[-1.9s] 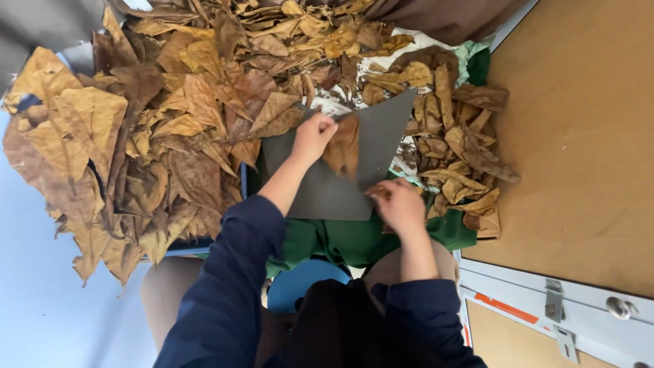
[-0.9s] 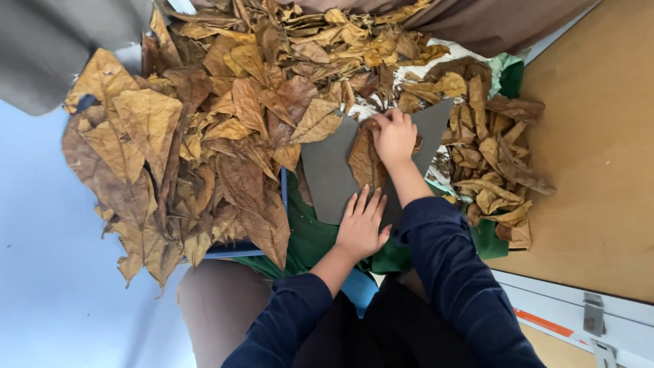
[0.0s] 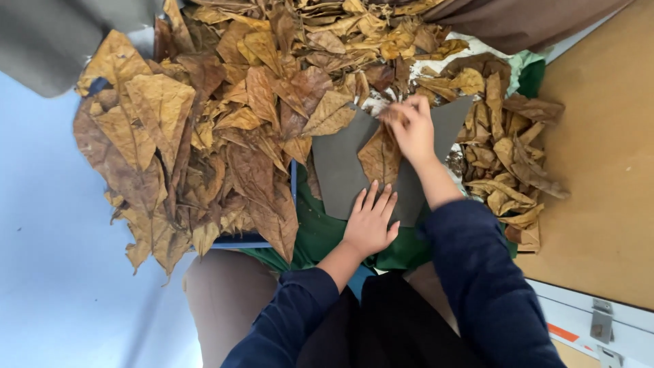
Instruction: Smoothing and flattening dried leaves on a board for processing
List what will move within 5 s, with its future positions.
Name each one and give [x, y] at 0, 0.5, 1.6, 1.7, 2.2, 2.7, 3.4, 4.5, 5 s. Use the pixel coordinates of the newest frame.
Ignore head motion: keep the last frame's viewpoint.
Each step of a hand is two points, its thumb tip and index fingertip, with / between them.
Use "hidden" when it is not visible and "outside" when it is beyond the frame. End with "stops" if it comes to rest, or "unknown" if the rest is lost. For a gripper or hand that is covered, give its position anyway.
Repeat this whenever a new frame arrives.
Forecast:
reddish-brown dried leaf: [379, 156] [376, 158] [383, 154] [387, 148] [396, 116] [389, 142] [377, 157] [384, 149] [376, 158]
crumpled brown wiping wad: [391, 114] [378, 118] [430, 150] [439, 171] [448, 183] [413, 203] [415, 206] [386, 194] [382, 186]
left hand: [398, 223]/[395, 194] [401, 225]/[396, 194] [399, 209]/[398, 198] [397, 180]/[394, 171] [386, 105]/[383, 101] [372, 152]/[373, 154] [379, 158]/[388, 152] [393, 163]/[388, 164] [385, 217]/[387, 203]
right hand: [389, 116]/[390, 107] [379, 123]/[375, 115] [436, 129]/[445, 121] [444, 156]/[453, 147] [452, 168]/[460, 160] [399, 194]/[401, 178] [408, 193]/[407, 171] [386, 202]/[383, 182] [384, 186]/[380, 173]

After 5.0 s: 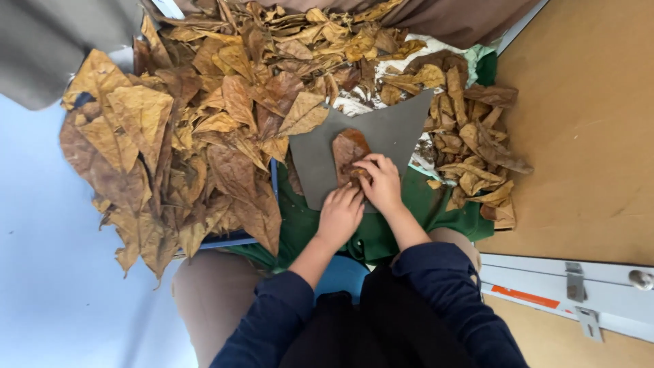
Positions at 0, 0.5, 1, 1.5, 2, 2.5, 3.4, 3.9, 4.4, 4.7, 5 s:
reddish-brown dried leaf: [349, 151] [349, 162] [351, 153] [352, 161] [347, 164] [349, 154] [345, 162] [353, 153] [278, 96] [177, 54] [179, 64]
crumpled brown wiping wad: [359, 177] [356, 129] [349, 184] [362, 124] [348, 138] [347, 187] [351, 144] [392, 169] [378, 202] [354, 201] [344, 196]
left hand: [364, 205]/[364, 192] [373, 228]/[361, 193] [369, 225]/[361, 197] [367, 226]/[361, 194] [368, 227]/[364, 194] [369, 226]/[361, 197] [369, 228]/[364, 194] [352, 166]/[326, 138] [264, 56]/[278, 99] [193, 75]/[181, 57] [374, 112]/[376, 100]
right hand: [360, 177]/[355, 165] [353, 135]/[350, 127] [353, 186]/[343, 179] [350, 129]/[357, 114] [350, 143]/[345, 136] [350, 188]/[339, 181] [351, 152]/[347, 146] [387, 152]/[393, 144] [372, 192]/[374, 180] [353, 200]/[348, 189] [346, 201]/[345, 189]

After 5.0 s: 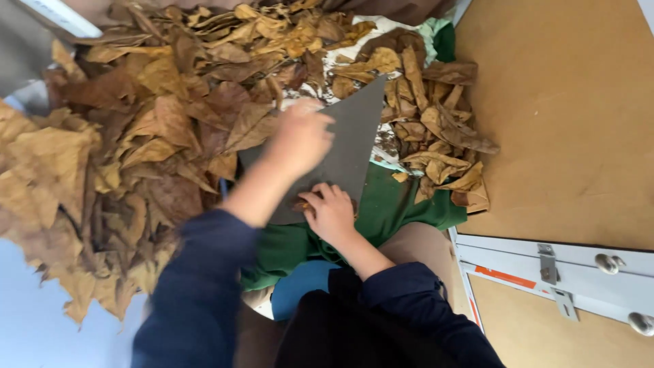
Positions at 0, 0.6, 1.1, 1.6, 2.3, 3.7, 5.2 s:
crumpled brown wiping wad: [305, 205] [295, 203] [341, 187] [312, 189] [305, 175] [375, 133] [346, 186]
small yellow-tan dried leaf: [430, 117] [433, 104] [318, 133] [298, 165] [295, 162] [303, 157] [306, 145]
left hand: [316, 119]/[317, 105] [433, 113]/[433, 110] [312, 126]/[308, 115] [321, 223]/[307, 201] [316, 223]/[305, 199] [313, 184]/[303, 177] [312, 158]/[289, 130]
right hand: [308, 210]/[305, 199] [299, 209]/[297, 200] [338, 192]/[337, 181] [317, 189]/[306, 180] [307, 174]/[298, 167] [375, 110]/[379, 105] [343, 190]/[332, 173]

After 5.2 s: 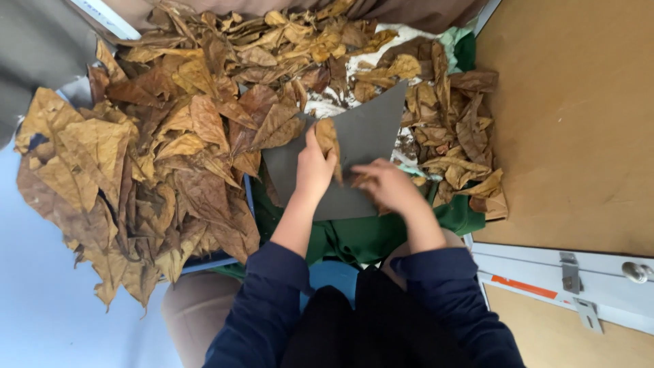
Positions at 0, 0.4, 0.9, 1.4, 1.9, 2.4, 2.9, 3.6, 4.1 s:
crumpled brown wiping wad: [365, 184] [362, 163] [339, 118] [333, 151] [332, 184] [400, 114] [372, 193] [344, 177] [348, 176]
small yellow-tan dried leaf: [328, 142] [347, 150] [343, 154] [344, 167] [347, 147] [345, 153] [343, 137] [85, 118] [121, 123]
left hand: [333, 155]/[313, 127] [355, 201]/[351, 183] [359, 215]/[352, 187] [357, 215]/[352, 188] [361, 215]/[351, 192] [358, 212]/[349, 188] [342, 157]/[320, 127] [81, 115]/outside [345, 98]/[343, 92]
right hand: [361, 187]/[352, 170] [366, 163]/[361, 153] [344, 124]/[342, 114] [337, 152]/[331, 148] [335, 182]/[324, 176] [403, 99]/[404, 94] [380, 182]/[390, 174] [345, 186]/[350, 168] [348, 190]/[351, 169]

